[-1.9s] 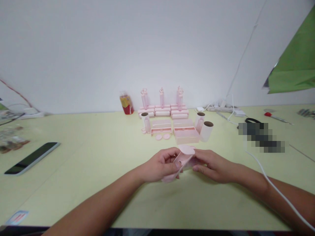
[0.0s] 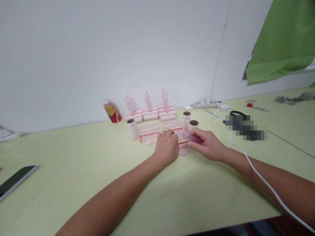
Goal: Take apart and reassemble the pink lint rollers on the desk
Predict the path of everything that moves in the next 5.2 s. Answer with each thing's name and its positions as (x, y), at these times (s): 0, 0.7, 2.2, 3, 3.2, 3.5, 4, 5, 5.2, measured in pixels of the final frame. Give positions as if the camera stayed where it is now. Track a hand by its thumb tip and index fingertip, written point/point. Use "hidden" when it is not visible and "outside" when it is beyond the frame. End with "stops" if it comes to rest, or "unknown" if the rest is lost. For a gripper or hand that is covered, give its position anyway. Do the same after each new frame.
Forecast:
translucent pink handle tube: (192, 138) (186, 156) (186, 155) (167, 156) (172, 163) hidden hidden (168, 160) (166, 158)
pink heart-loop handle cap: hidden hidden hidden (183, 156) (180, 160) (183, 164) (183, 167) (198, 140) (198, 139)
left hand: (177, 145)/(177, 142) (176, 159)/(178, 144) (178, 156)/(180, 141) (161, 160)/(162, 154) (173, 168)/(170, 163) (180, 171)/(178, 169) (181, 176)/(176, 175) (171, 166)/(173, 159) (169, 164)/(172, 154)
right hand: (188, 145)/(189, 142) (190, 163)/(188, 160) (189, 161)/(187, 158) (181, 160)/(189, 165) (178, 162)/(188, 169) (177, 169)/(191, 176) (179, 174)/(190, 181) (198, 141)/(204, 147) (197, 141)/(204, 145)

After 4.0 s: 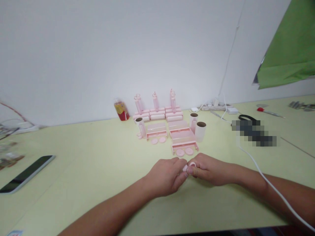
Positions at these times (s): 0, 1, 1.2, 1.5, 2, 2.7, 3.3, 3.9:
translucent pink handle tube: hidden (175, 158) (173, 157) (185, 162) (197, 141) (204, 137) stops
pink heart-loop handle cap: (190, 166) (205, 142) (205, 141) (204, 142) hidden hidden hidden hidden
left hand: (187, 175)/(182, 173) (177, 164)/(180, 157) (176, 162)/(179, 153) (174, 152)/(170, 155) (178, 151)/(177, 154) (184, 165)/(182, 168) (185, 164)/(183, 169) (179, 151)/(177, 155)
right hand: (186, 173)/(196, 180) (204, 143)/(211, 149) (203, 142)/(211, 147) (203, 140)/(206, 142) (204, 143)/(203, 137) (202, 133)/(206, 135) (203, 133)/(207, 132) (205, 130)/(212, 129)

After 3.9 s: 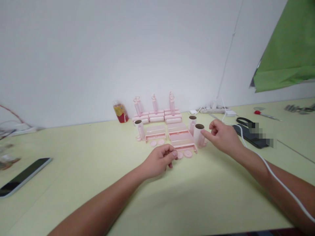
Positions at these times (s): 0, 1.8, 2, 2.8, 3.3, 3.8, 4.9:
clear roller cover: hidden hidden hidden (154, 148) (161, 148) (158, 148) (162, 147)
pink roller head frame: hidden (205, 174) (202, 145) (199, 142) (198, 148) (198, 148) (196, 150)
white adhesive roll: hidden (195, 177) (192, 148) (189, 141) (188, 148) (188, 149) (186, 151)
translucent pink handle tube: hidden hidden (226, 142) (224, 140) (223, 144) (222, 144) (218, 145)
pink heart-loop handle cap: hidden hidden (260, 138) (255, 138) (255, 141) (255, 140) (251, 141)
left hand: (178, 154)/(176, 158) (245, 139)/(251, 136) (205, 117)/(196, 101) (153, 151)/(157, 141) (158, 152)/(164, 142) (157, 151)/(160, 138) (159, 151)/(164, 140)
right hand: (203, 133)/(211, 132) (198, 155)/(201, 156) (208, 140)/(207, 143) (206, 139)/(207, 135) (204, 146)/(206, 139) (204, 146)/(206, 139) (201, 148)/(203, 141)

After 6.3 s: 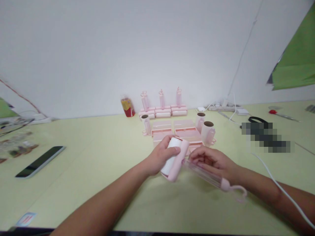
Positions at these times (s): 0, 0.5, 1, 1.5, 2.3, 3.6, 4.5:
pink roller head frame: (179, 161) (179, 187) (180, 180) (186, 174) (190, 168) (174, 177) (175, 180)
white adhesive roll: (171, 156) (176, 175) (176, 170) (179, 166) (181, 164) (170, 167) (172, 171)
translucent pink handle tube: (204, 173) (190, 213) (190, 208) (202, 192) (197, 166) (196, 159) (177, 144)
pink heart-loop handle cap: (233, 189) (217, 213) outside (224, 219) hidden hidden (195, 152)
left hand: (183, 152)/(181, 143) (190, 182)/(191, 173) (189, 175)/(191, 170) (191, 164)/(191, 157) (193, 163)/(186, 151) (181, 170)/(180, 159) (168, 139)/(167, 145)
right hand: (198, 165)/(193, 159) (193, 179)/(191, 167) (194, 172)/(191, 161) (192, 156)/(190, 152) (193, 171)/(197, 175) (194, 165)/(195, 166) (195, 156)/(189, 150)

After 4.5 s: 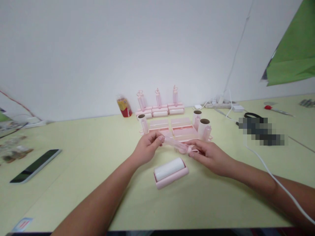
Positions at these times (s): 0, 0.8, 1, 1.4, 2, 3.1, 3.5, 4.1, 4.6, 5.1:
translucent pink handle tube: (173, 142) (175, 151) (175, 153) (176, 158) (139, 134) (143, 129) stops
pink heart-loop handle cap: (192, 150) (193, 158) (193, 158) (196, 157) (194, 154) (191, 160) (191, 161) (170, 158) (135, 139) (139, 139)
left hand: (164, 138)/(164, 144) (188, 162)/(188, 155) (189, 165)/(184, 160) (185, 163)/(178, 160) (136, 138)/(139, 136) (147, 134)/(141, 124) (150, 131)/(148, 128) (173, 161)/(167, 163) (137, 139)/(133, 141) (136, 136)/(131, 137)
right hand: (191, 154)/(186, 148) (188, 157)/(200, 171) (188, 159)/(200, 172) (190, 159)/(203, 168) (191, 155)/(201, 168) (188, 164)/(201, 170) (188, 165)/(200, 171) (188, 176)/(186, 175) stops

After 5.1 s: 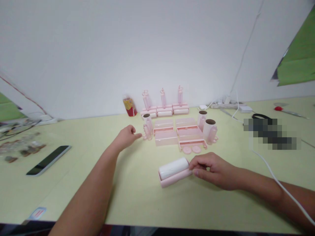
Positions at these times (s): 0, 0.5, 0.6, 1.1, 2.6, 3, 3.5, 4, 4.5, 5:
pink roller head frame: (177, 178) (180, 182) (190, 179) (193, 168) (184, 173) (185, 174) (184, 177) (164, 171) (161, 149) (163, 148)
white adhesive roll: (174, 168) (181, 169) (181, 169) (180, 163) (175, 146) (170, 140) (158, 130) (147, 123) (146, 123) (158, 130)
left hand: (141, 135)/(136, 135) (193, 185)/(185, 170) (193, 185)/(186, 169) (190, 176)/(187, 160) (180, 152)/(177, 141) (176, 146)/(174, 132) (164, 140)/(157, 123) (152, 131)/(143, 117) (150, 131)/(142, 117) (161, 139)/(157, 125)
right hand: (194, 173)/(192, 174) (193, 171)/(193, 167) (193, 174)/(192, 167) (192, 176)/(194, 164) (195, 167)/(195, 165) (197, 168)/(192, 166) (192, 173)/(192, 171) (170, 164)/(170, 165) (167, 144)/(166, 146) (168, 143)/(168, 143)

